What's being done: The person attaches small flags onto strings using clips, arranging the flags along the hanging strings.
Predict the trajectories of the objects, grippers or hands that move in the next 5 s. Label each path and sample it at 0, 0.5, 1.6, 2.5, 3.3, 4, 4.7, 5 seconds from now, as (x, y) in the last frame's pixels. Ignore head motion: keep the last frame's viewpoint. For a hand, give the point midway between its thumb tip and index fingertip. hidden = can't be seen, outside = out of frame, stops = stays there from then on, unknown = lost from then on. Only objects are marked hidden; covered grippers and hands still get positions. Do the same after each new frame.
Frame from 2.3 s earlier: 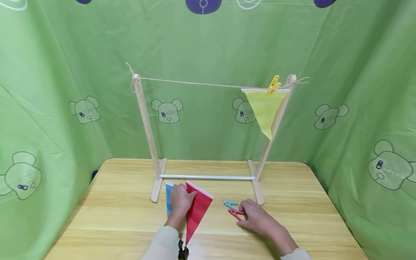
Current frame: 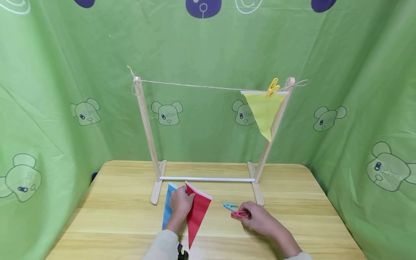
red triangular flag: (198, 209) (197, 208) (196, 206) (199, 201) (197, 196) (198, 189) (199, 181) (200, 177)
red clothespin: (239, 214) (239, 212) (240, 207) (242, 200) (242, 192) (242, 184) (240, 179) (239, 176)
left hand: (202, 194) (202, 192) (203, 189) (206, 184) (204, 179) (205, 175) (206, 168) (206, 166)
right hand: (250, 216) (248, 214) (249, 208) (252, 200) (252, 192) (253, 184) (251, 179) (251, 176)

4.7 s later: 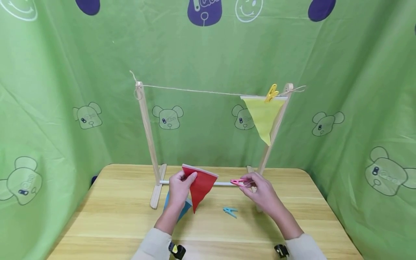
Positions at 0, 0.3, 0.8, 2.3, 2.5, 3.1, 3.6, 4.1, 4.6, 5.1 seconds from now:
red triangular flag: (199, 185) (200, 180) (200, 177) (205, 165) (204, 162) (204, 157) (203, 151) (204, 146) (207, 142) (210, 135)
red clothespin: (240, 183) (239, 180) (239, 175) (236, 155) (235, 154) (235, 148) (235, 141) (236, 135) (238, 129) (240, 124)
left hand: (206, 171) (206, 169) (207, 165) (209, 152) (209, 149) (209, 144) (207, 137) (208, 131) (210, 126) (213, 119)
right hand: (251, 183) (251, 180) (251, 175) (249, 156) (249, 155) (249, 149) (249, 143) (251, 136) (253, 130) (255, 125)

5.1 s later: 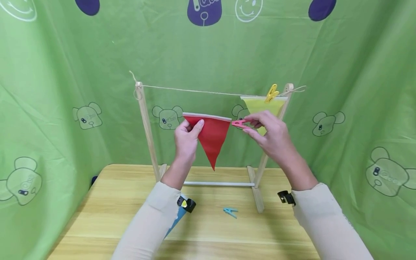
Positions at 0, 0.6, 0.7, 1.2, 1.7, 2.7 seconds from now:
red triangular flag: (210, 135) (214, 128) (214, 128) (215, 125) (217, 122) (222, 119)
red clothespin: (240, 124) (241, 112) (242, 109) (241, 99) (239, 92) (234, 88)
left hand: (213, 120) (216, 113) (217, 112) (216, 109) (219, 107) (223, 104)
right hand: (255, 125) (257, 114) (257, 111) (255, 101) (254, 93) (247, 88)

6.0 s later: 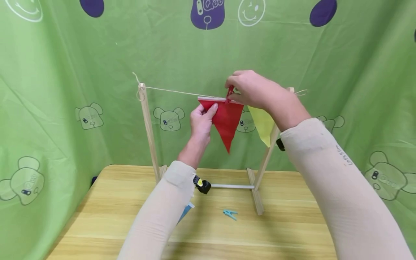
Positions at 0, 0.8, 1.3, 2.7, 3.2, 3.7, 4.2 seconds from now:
left hand: (227, 103) (227, 106) (227, 106) (219, 112) (212, 118) (206, 130) (203, 145)
right hand: (240, 96) (239, 95) (239, 96) (251, 108) (257, 127) (261, 146) (261, 161)

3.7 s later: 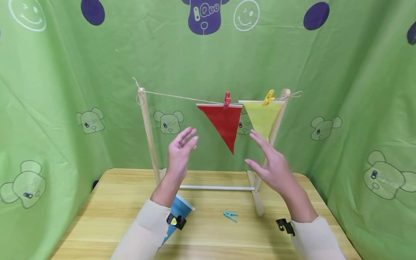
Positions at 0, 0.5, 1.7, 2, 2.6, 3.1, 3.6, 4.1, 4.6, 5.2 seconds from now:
left hand: (204, 132) (202, 146) (198, 173) (195, 180) (189, 188) (189, 192) stops
right hand: (258, 147) (259, 161) (247, 191) (245, 200) (242, 206) (243, 211) (243, 213) (242, 217) stops

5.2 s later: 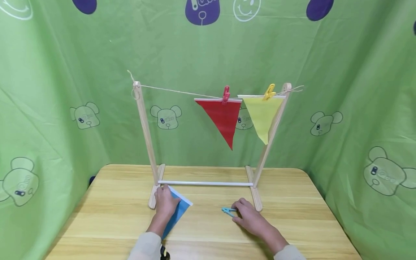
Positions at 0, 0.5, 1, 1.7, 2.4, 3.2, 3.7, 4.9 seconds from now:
blue triangular flag: (176, 211) (176, 210) (176, 210) (174, 210) (175, 212) (177, 211) (176, 210) (179, 202)
light blue clothespin: (229, 211) (228, 211) (229, 211) (229, 211) (229, 211) (230, 211) (230, 206) (234, 195)
right hand: (241, 213) (242, 213) (242, 212) (242, 213) (241, 213) (242, 212) (241, 208) (246, 196)

